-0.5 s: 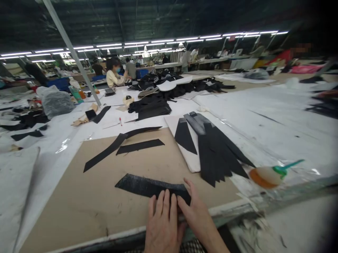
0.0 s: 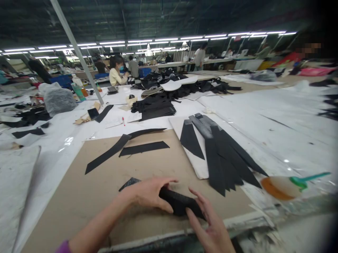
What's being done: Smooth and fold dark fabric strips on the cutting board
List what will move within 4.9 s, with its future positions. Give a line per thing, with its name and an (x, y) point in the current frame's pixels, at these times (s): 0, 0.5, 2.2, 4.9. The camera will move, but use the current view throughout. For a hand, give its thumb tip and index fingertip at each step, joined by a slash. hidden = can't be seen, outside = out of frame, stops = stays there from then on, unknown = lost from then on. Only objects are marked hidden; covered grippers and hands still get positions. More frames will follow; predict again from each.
dark grey interfacing strip: (165, 196) (133, 212) (134, 203) (134, 203)
black angled fabric strip: (108, 154) (108, 154) (91, 180) (134, 216)
left hand: (170, 214)/(178, 181) (99, 222)/(116, 194) (110, 167)/(111, 171) unknown
right hand: (190, 206)/(190, 189) (170, 209)/(168, 191) (163, 192)/(156, 193) (172, 202)/(178, 206)

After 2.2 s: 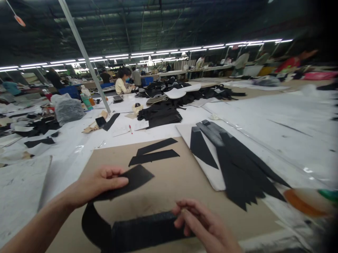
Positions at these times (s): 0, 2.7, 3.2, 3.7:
black angled fabric strip: (108, 193) (149, 233) stops
right hand: (186, 208)/(175, 208) (190, 218)/(197, 223) (190, 219)/(197, 224) (188, 217)/(198, 226)

